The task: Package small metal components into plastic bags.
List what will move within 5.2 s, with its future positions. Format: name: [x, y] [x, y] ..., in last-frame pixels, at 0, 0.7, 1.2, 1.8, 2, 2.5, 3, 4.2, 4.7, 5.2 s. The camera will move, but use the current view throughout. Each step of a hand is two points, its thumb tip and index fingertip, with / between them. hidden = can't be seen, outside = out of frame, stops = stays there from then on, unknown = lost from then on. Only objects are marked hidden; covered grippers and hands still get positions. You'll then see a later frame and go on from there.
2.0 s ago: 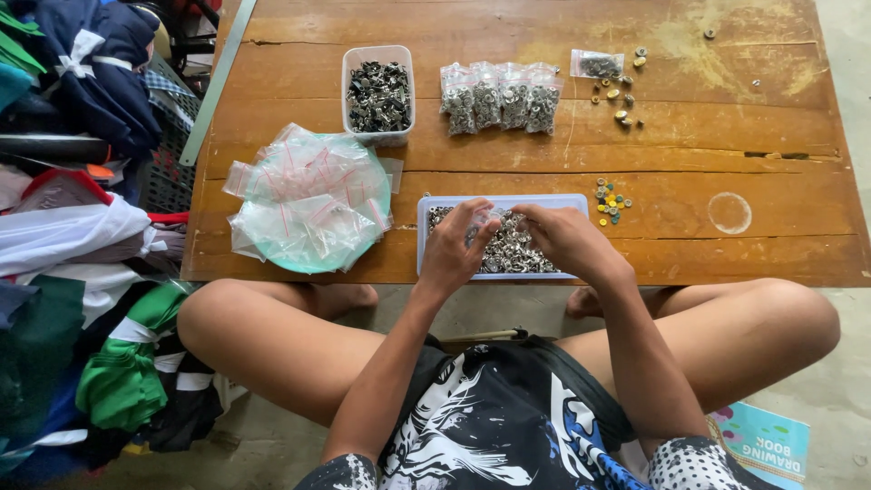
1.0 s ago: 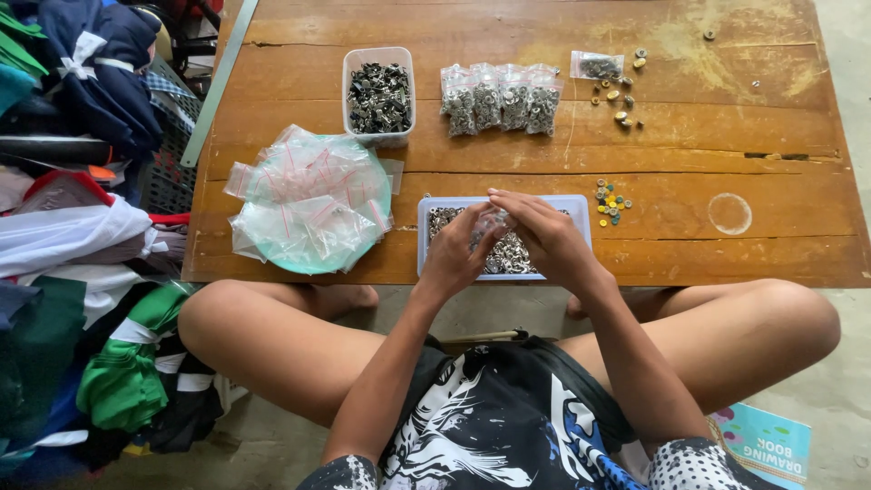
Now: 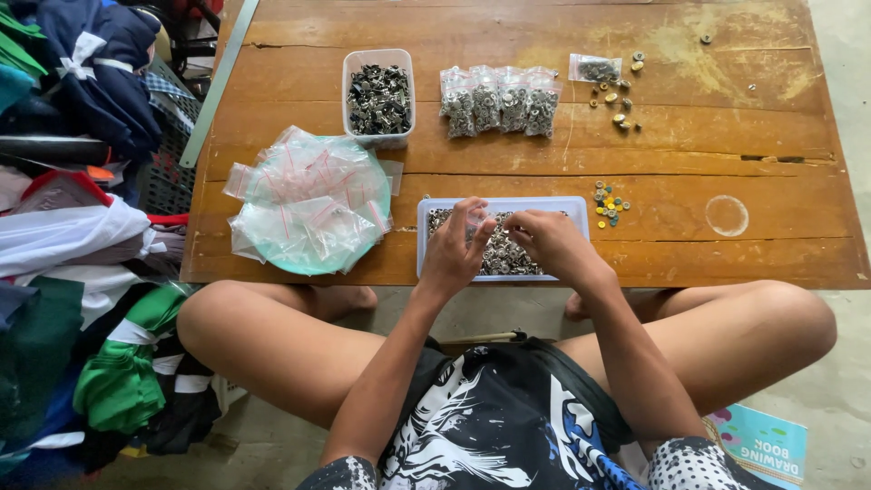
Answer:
small clear zip bag: [475, 225] [477, 224] [478, 224] [478, 224] [481, 226] [493, 230] [492, 231] [469, 220] stops
left hand: [494, 224]/[485, 203] [495, 224]/[487, 204] [495, 224]/[486, 205] [496, 224]/[488, 205] [499, 228]/[490, 207] [507, 237]/[501, 215] [507, 237]/[502, 214] [484, 222]/[477, 198] [494, 224]/[474, 200] [495, 224]/[479, 214]
right hand: [512, 236]/[506, 231] [518, 235]/[511, 226] [518, 239]/[514, 236] [516, 232]/[508, 224] [518, 219]/[512, 213] [522, 210]/[516, 201] [514, 222]/[498, 219] [483, 267]/[481, 236] [513, 235]/[503, 217] [549, 246]/[538, 226]

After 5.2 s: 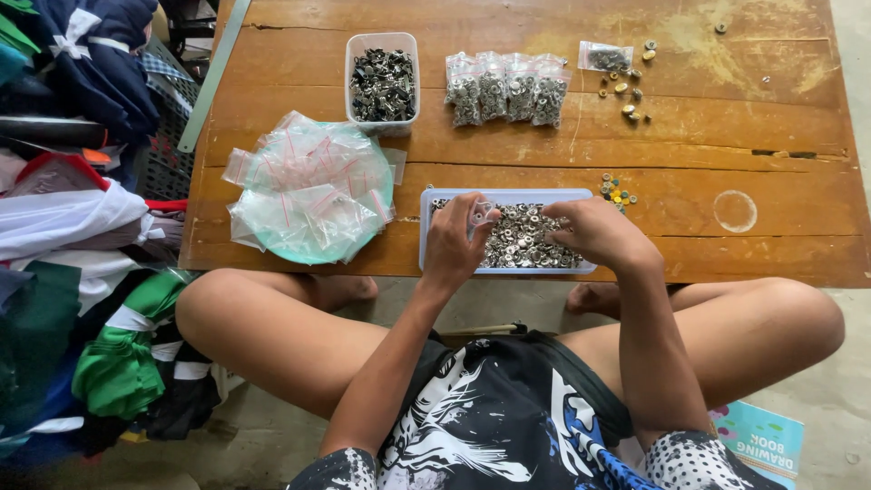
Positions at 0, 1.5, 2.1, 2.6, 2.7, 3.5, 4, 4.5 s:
small clear zip bag: [479, 215] [494, 222] [498, 221] [498, 222] [496, 223] [485, 229] [475, 220] [477, 220]
left hand: [501, 216]/[485, 205] [508, 225]/[497, 215] [507, 228]/[498, 215] [506, 230]/[501, 214] [506, 230]/[500, 214] [500, 227]/[497, 216] [493, 208]/[483, 210] [494, 212]/[485, 214]
right hand: [555, 238]/[544, 218] [525, 216]/[518, 215] [526, 197]/[514, 193] [511, 200]/[510, 193] [506, 202]/[507, 195] [490, 214]/[500, 207] [495, 243]/[499, 231] [521, 231]/[513, 223]

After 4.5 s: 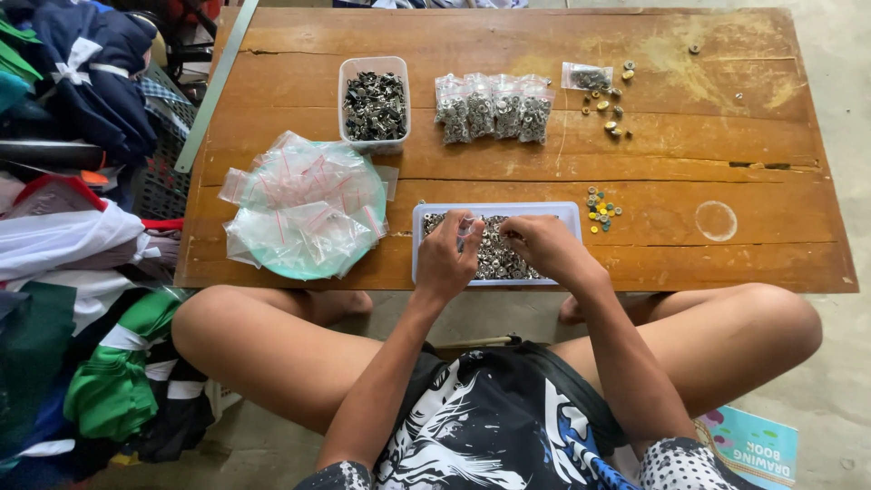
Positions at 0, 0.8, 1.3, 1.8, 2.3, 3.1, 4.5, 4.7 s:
small clear zip bag: [465, 231] [467, 232] [479, 237] stops
left hand: [481, 224]/[473, 226] [484, 224]/[474, 226] [498, 235]/[488, 235] [497, 243]/[491, 233] [498, 236]/[483, 230] [503, 247]/[488, 224] [505, 250]/[493, 229] [504, 251]/[493, 229]
right hand: [509, 242]/[501, 234] [505, 237]/[499, 236] [512, 221]/[502, 216] [500, 226]/[495, 224] [508, 252]/[499, 242] [506, 233]/[501, 228] [506, 235]/[494, 225] [503, 238]/[492, 232]

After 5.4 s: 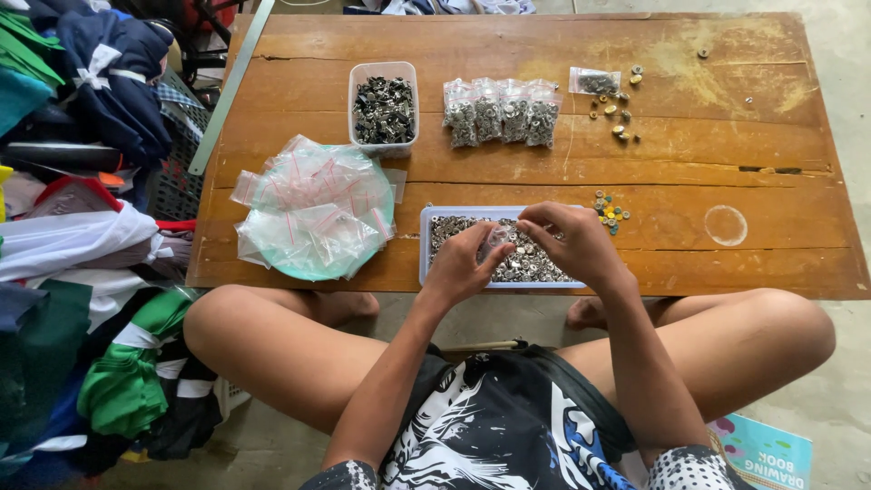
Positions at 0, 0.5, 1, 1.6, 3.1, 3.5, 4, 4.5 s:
right hand: [522, 226]/[519, 217] [511, 268]/[505, 253] [524, 245]/[510, 236] [520, 245]/[515, 238] [514, 262]/[507, 257] [522, 249]/[516, 237] [520, 234]/[509, 222] [511, 240]/[500, 231]

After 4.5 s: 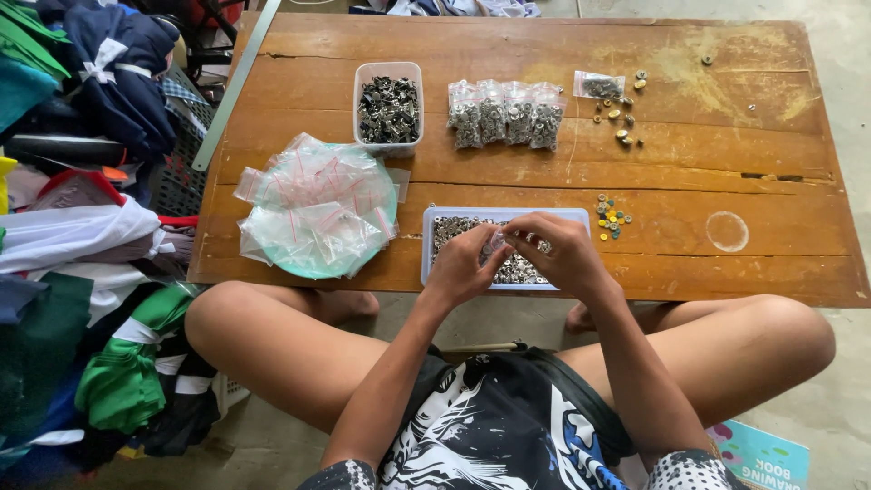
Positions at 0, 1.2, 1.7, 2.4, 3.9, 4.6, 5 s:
right hand: [513, 241]/[503, 232] [516, 255]/[510, 253] [521, 237]/[512, 229] [514, 236]/[502, 226] [519, 245]/[516, 254] [521, 248]/[513, 244] [522, 223]/[521, 221]

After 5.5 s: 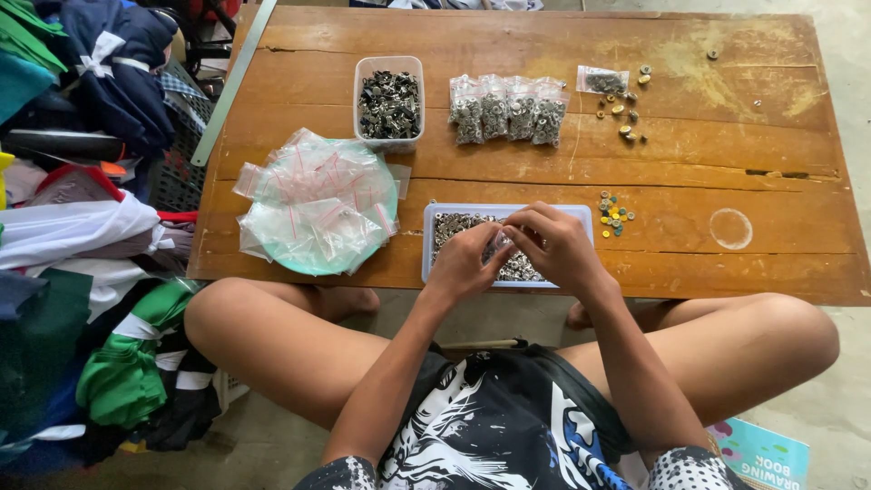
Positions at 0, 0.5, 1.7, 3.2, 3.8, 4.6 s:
right hand: [505, 229]/[501, 224] [529, 241]/[526, 222] [526, 251]/[525, 250] [520, 264]/[515, 255] [520, 258]/[516, 255] [518, 248]/[519, 245]

